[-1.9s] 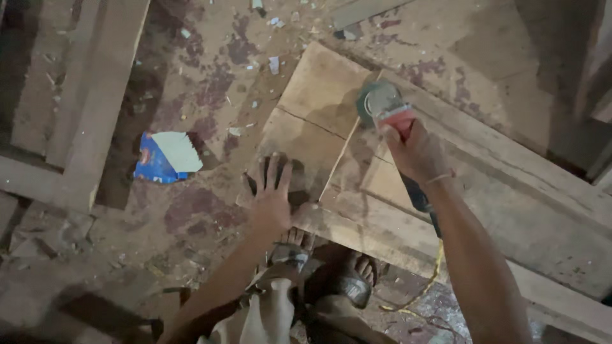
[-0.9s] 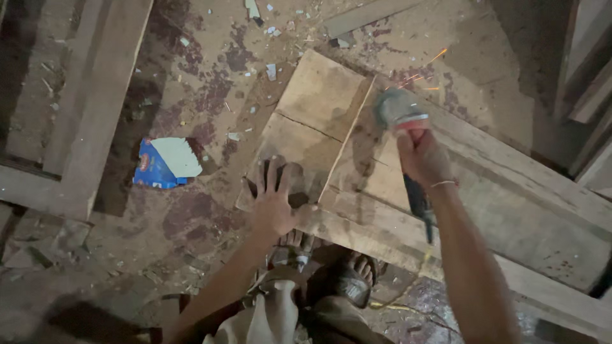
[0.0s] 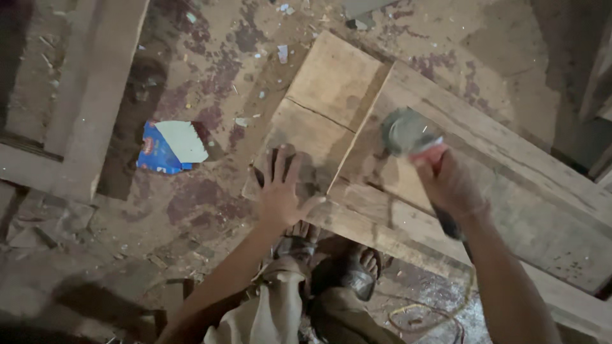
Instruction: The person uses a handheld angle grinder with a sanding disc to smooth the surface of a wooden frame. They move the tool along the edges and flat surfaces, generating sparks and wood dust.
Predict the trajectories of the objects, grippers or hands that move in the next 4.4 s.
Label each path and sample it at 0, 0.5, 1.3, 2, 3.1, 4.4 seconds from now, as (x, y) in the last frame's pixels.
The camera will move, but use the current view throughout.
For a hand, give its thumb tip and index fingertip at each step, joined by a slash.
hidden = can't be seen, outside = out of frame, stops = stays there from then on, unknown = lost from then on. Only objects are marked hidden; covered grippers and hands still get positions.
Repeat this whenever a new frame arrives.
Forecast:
red and black angle grinder: (427, 158) (423, 159) (417, 165) (445, 146) (429, 181) (415, 196)
left hand: (322, 198)/(298, 155) (271, 161)/(251, 147) (271, 162)/(251, 150) (273, 162)/(254, 149) (273, 161)/(252, 149) (272, 164)/(255, 154)
right hand: (420, 164)/(430, 158) (411, 169)/(430, 160) (409, 180)/(424, 154) (430, 165)/(449, 147) (417, 198)/(433, 177) (401, 212)/(421, 191)

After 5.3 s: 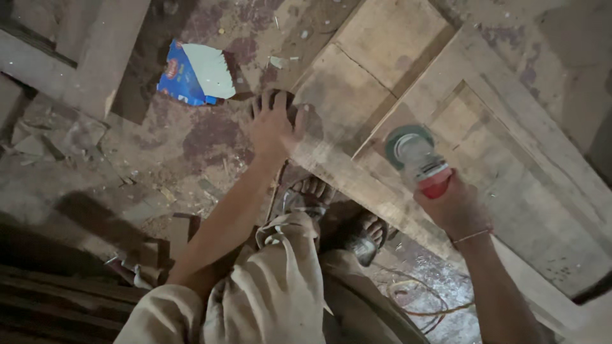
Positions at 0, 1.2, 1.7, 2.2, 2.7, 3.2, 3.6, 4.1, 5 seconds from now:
red and black angle grinder: (434, 183) (427, 175) (524, 92) (506, 102) (496, 123) (455, 161) (482, 138) (509, 108) (464, 155)
right hand: (415, 195)/(438, 180) (412, 186)/(438, 161) (497, 100)/(520, 96) (482, 104)/(499, 99) (465, 126)/(484, 128) (441, 165)/(464, 154) (464, 142)/(487, 133) (483, 116)/(503, 115) (448, 162)/(473, 152)

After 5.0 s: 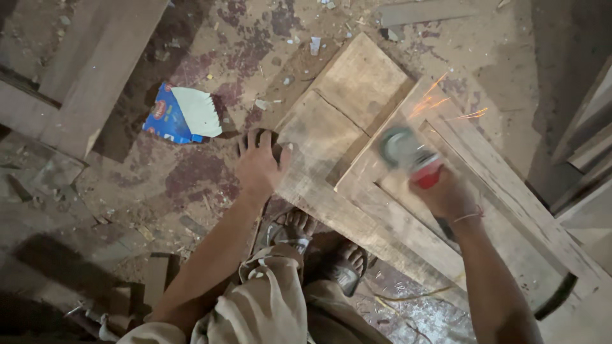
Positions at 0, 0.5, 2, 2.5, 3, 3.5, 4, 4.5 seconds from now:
red and black angle grinder: (426, 176) (397, 214) (421, 279) (391, 263) (414, 292) (436, 310) (397, 250) (423, 277)
right hand: (413, 183)/(432, 173) (386, 223)/(404, 208) (406, 276)/(409, 282) (381, 266)/(388, 268) (400, 288)/(406, 293) (423, 302)/(421, 301) (386, 252)/(396, 257) (411, 272)/(407, 272)

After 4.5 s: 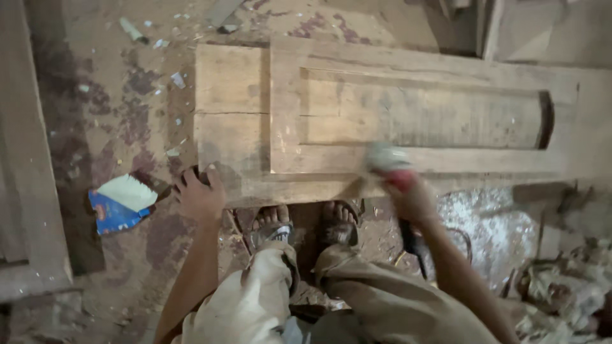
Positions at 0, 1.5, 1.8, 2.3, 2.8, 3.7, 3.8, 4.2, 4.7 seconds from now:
red and black angle grinder: (400, 181) (375, 200) (356, 199) (452, 189) (426, 189) (484, 175) (453, 182) (478, 183) (417, 197)
wooden frame with arched opening: (421, 113) (373, 109) (371, 109) (363, 115) (372, 114) (363, 115) stops
left hand: (211, 167)/(188, 167) (258, 195)/(255, 159) (256, 193)/(253, 160) (258, 193)/(249, 158) (261, 194)/(249, 160) stops
right hand: (386, 185)/(386, 187) (367, 212)/(383, 205) (351, 211)/(367, 198) (440, 190)/(452, 194) (419, 194)/(430, 195) (470, 170)/(474, 173) (444, 187)/(452, 190) (470, 182)/(478, 187) (412, 206)/(424, 203)

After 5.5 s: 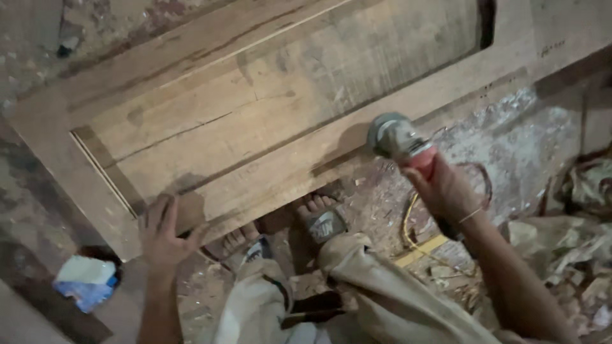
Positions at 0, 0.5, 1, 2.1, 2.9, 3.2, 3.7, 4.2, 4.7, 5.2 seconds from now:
red and black angle grinder: (420, 162) (441, 160) (357, 195) (398, 195) (374, 193) (268, 227) (204, 252) (174, 248) (250, 218) (290, 195)
wooden frame with arched opening: (296, 96) (297, 99) (298, 97) (298, 104) (288, 104) (270, 100) (254, 103) stops
left hand: (203, 223)/(176, 197) (207, 225)/(179, 197) (204, 227)/(175, 200) (202, 234)/(176, 205) (157, 228)/(140, 206) (124, 236)/(116, 217) (261, 276)/(263, 257) (232, 272)/(242, 263) (291, 249)/(301, 241) (326, 240)/(336, 233)
right hand: (411, 173)/(431, 167) (427, 165)/(450, 165) (349, 212)/(371, 204) (385, 201)/(403, 200) (362, 200)/(377, 193) (264, 246)/(286, 220) (184, 281)/(202, 244) (158, 269)/(175, 244) (239, 248)/(239, 225) (282, 204)/(295, 202)

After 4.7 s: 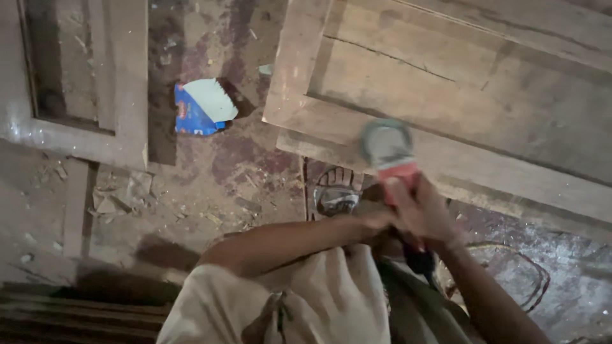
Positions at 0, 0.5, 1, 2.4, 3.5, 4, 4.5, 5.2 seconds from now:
red and black angle grinder: (398, 179) (453, 185) (494, 210) (576, 244) outside (584, 233) outside (603, 250)
wooden frame with arched opening: (473, 81) (473, 81) (473, 81) (425, 88) (421, 72) stops
left hand: (405, 228)/(417, 228) (458, 245)/(469, 246) (495, 260)/(501, 259) (415, 140)/(413, 104) (421, 115)/(419, 82) stops
right hand: (385, 198)/(393, 179) (452, 189)/(449, 194) (478, 213)/(489, 215) (560, 252)/(567, 256) outside (570, 237)/(585, 242) outside (588, 249)/(601, 258)

